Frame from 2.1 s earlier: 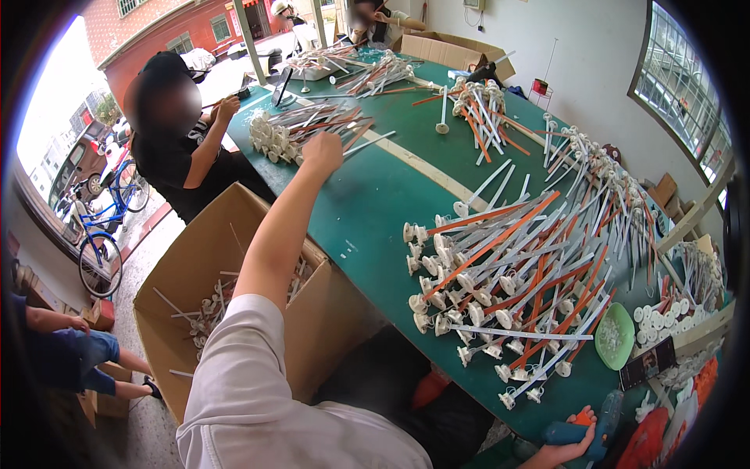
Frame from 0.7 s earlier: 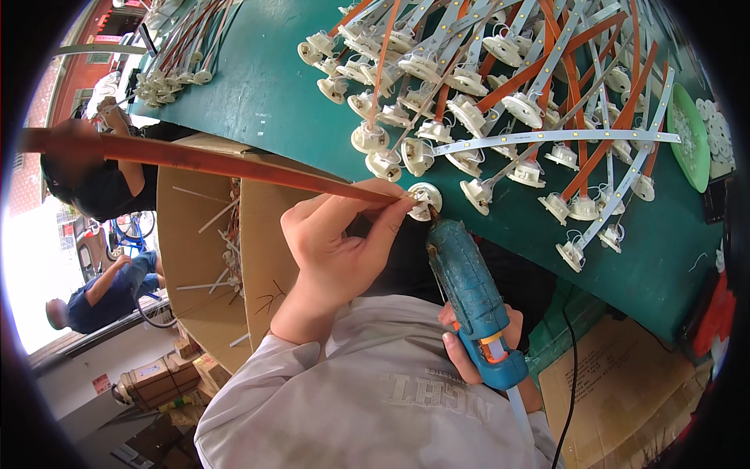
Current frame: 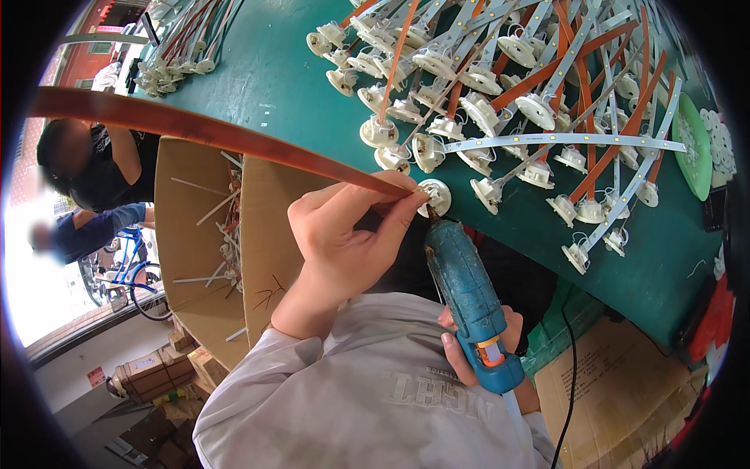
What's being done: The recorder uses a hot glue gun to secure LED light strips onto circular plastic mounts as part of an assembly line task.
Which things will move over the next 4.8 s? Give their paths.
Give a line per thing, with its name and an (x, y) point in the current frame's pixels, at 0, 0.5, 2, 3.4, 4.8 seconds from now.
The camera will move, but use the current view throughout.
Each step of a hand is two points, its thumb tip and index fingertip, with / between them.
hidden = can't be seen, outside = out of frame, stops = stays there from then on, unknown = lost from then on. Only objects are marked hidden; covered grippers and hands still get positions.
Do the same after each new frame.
blue hot glue gun: (470, 300) (468, 303) (479, 297) (474, 295) (507, 320)
orange-backed LED strip with round white mount: (246, 141) (248, 145) (247, 209) (252, 208) (237, 236)
left hand: (415, 191)/(409, 185) (413, 195)/(407, 188) (416, 182)/(421, 175) stops
right hand: (442, 333)/(458, 331) (443, 334)/(458, 332) (448, 334)/(462, 322) (453, 331)/(460, 324) (484, 363)/(495, 334)

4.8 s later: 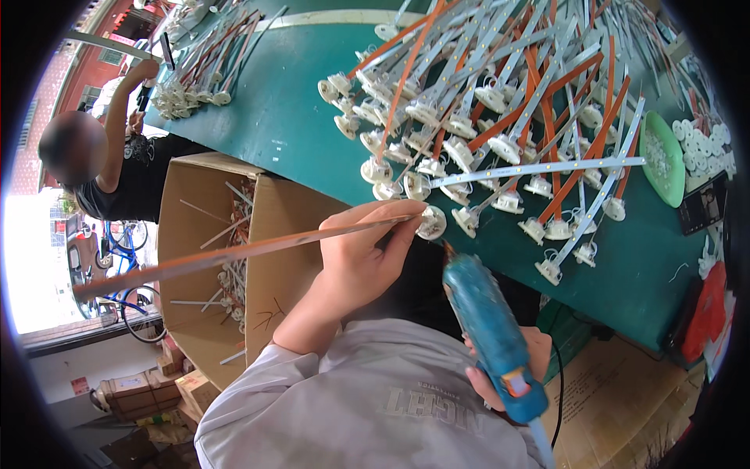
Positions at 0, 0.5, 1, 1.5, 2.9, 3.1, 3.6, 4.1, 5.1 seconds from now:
blue hot glue gun: (492, 332) (659, 301) (655, 282) (655, 280) (659, 280) (659, 275) stops
orange-backed LED strip with round white mount: (258, 247) outside outside outside (406, 26) (402, 25) (431, 26) (415, 30) (281, 43)
left hand: (413, 214)/(421, 203) (324, 41)/(327, 21) outside outside (337, 68)/(318, 47) (341, 66)/(320, 43) (354, 69)/(341, 46) (343, 76)/(334, 52) (246, 83)/(246, 79)
right hand: (472, 371)/(482, 344) (644, 330)/(641, 297) (650, 306)/(640, 281) (653, 307)/(644, 283) (656, 296)/(646, 276) (656, 293)/(645, 269) (657, 290)/(646, 273) (657, 291)/(645, 268) (656, 284)/(644, 260)

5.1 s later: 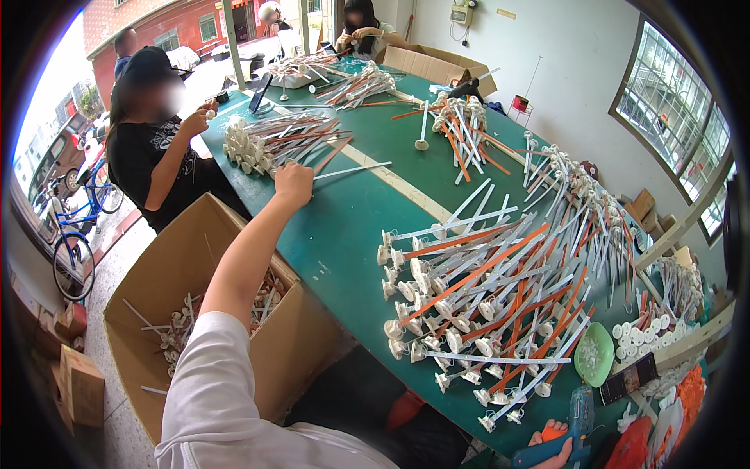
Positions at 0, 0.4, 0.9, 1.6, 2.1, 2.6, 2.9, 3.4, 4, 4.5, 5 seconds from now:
blue hot glue gun: (577, 429) (572, 432) (571, 440) (414, 448) (408, 441) (408, 440) (410, 440) (410, 441) (419, 453) (416, 447) (410, 446)
orange-backed LED strip with round white mount: hidden (310, 146) (416, 318) (317, 349) (322, 348) (321, 348) (317, 353) (316, 355) (339, 326) (336, 318) (346, 309)
left hand: (302, 186)/(303, 182) (302, 162)/(303, 156) (428, 336)/(437, 319) (401, 368)/(407, 361) (411, 371)/(416, 364) (413, 371)/(417, 365) (413, 372)/(417, 365) (413, 372)/(418, 365) (409, 373)/(417, 362) (408, 368)/(413, 363) (414, 369)/(422, 365)
right hand: (571, 437)/(563, 422) (567, 441)/(559, 431) (565, 452)/(563, 435) (389, 468)/(401, 449) (389, 458)/(396, 447) (391, 456)/(398, 449) (390, 456)/(398, 450) (392, 456)/(400, 451) outside/(406, 463) (394, 467)/(406, 462) (394, 462)/(398, 459)

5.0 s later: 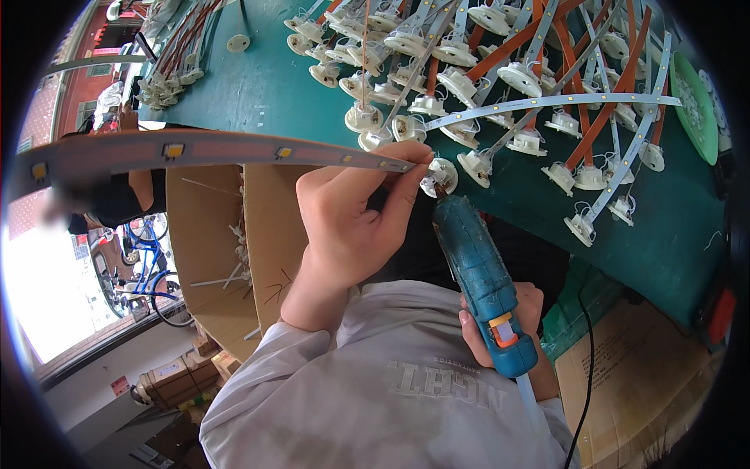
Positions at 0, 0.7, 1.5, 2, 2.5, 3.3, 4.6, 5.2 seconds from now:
blue hot glue gun: (480, 281) (472, 282) (469, 283) (650, 324) (695, 255) (696, 245) (697, 263) (491, 281)
orange-backed LED strip with round white mount: (244, 14) (244, 14) (244, 14) (244, 14) (244, 14) (244, 14) (136, 97) (231, 131)
orange-backed LED strip with round white mount: (234, 148) (239, 130) (235, 163) (146, 101) outside outside outside outside
left hand: (416, 164)/(421, 152) (419, 164)/(420, 151) (418, 174)/(424, 166) (265, 97)/(253, 72) outside outside (264, 72)/(255, 63) (403, 169)/(396, 167)
right hand: (465, 313)/(467, 308) (461, 315)/(469, 311) (456, 326)/(480, 298) (588, 364)/(606, 329) (685, 273)/(685, 249) (686, 261)/(684, 240) (682, 276)/(680, 254) (461, 321)/(464, 301)

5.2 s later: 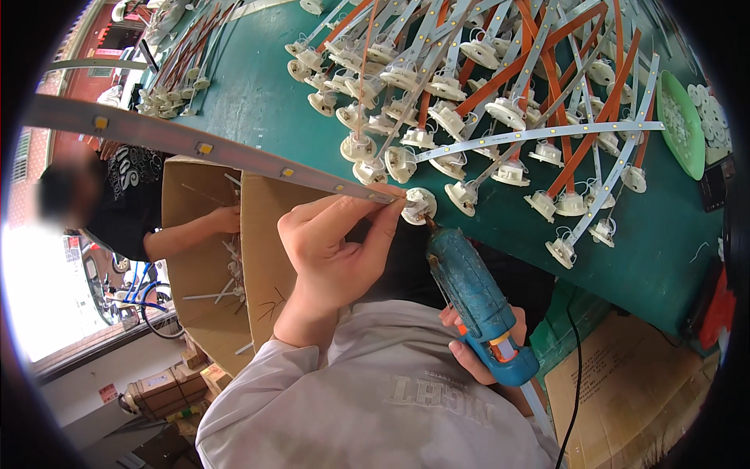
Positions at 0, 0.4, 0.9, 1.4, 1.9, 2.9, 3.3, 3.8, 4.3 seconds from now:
blue hot glue gun: (477, 301) (474, 296) (478, 303) (482, 299) (483, 298) (479, 296) (478, 285) (471, 290) (461, 301)
orange-backed LED strip with round white mount: (234, 156) (235, 165) (253, 154) (253, 186) (257, 185) (320, 97) (249, 127) (242, 160) (265, 117)
left hand: (394, 198)/(387, 196) (393, 200)/(390, 198) (368, 192)/(363, 187) (375, 198)/(365, 194) (389, 198)/(376, 188) (408, 188)/(403, 177) (407, 192)/(399, 181) (399, 201)/(390, 194) (404, 197)/(396, 182)

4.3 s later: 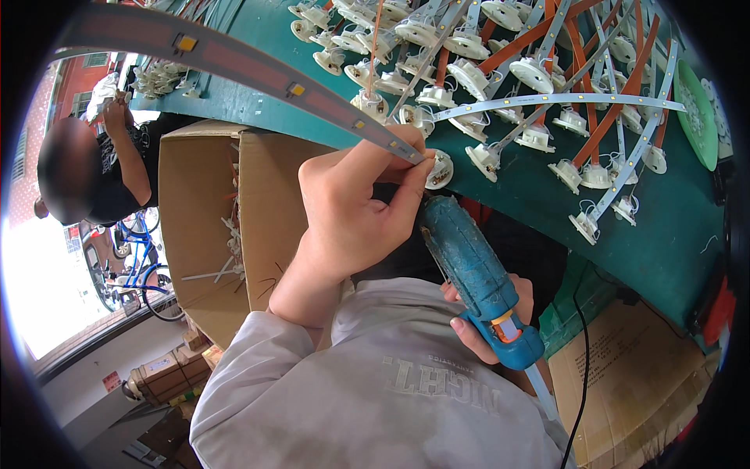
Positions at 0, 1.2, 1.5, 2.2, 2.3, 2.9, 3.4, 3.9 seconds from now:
blue hot glue gun: (477, 277) (487, 270) (486, 269) (482, 270) (483, 270) (474, 284) (490, 285) (482, 277)
orange-backed LED strip with round white mount: (267, 74) (260, 88) (262, 86) (246, 117) (244, 112) (236, 138) (229, 171) (228, 196)
left hand: (420, 160)/(413, 143) (417, 164)/(413, 152) (416, 163)/(412, 154) (417, 166)/(412, 157) (416, 164)/(412, 156) (405, 161)/(402, 152) (395, 169)/(405, 144) (401, 171)/(410, 151)
right hand: (456, 318)/(459, 301) (459, 309)/(461, 293) (459, 307)/(463, 300) (454, 307)/(470, 305) (453, 306)/(470, 305) (461, 316)/(464, 300) (462, 324)/(477, 312) (458, 314)/(469, 306)

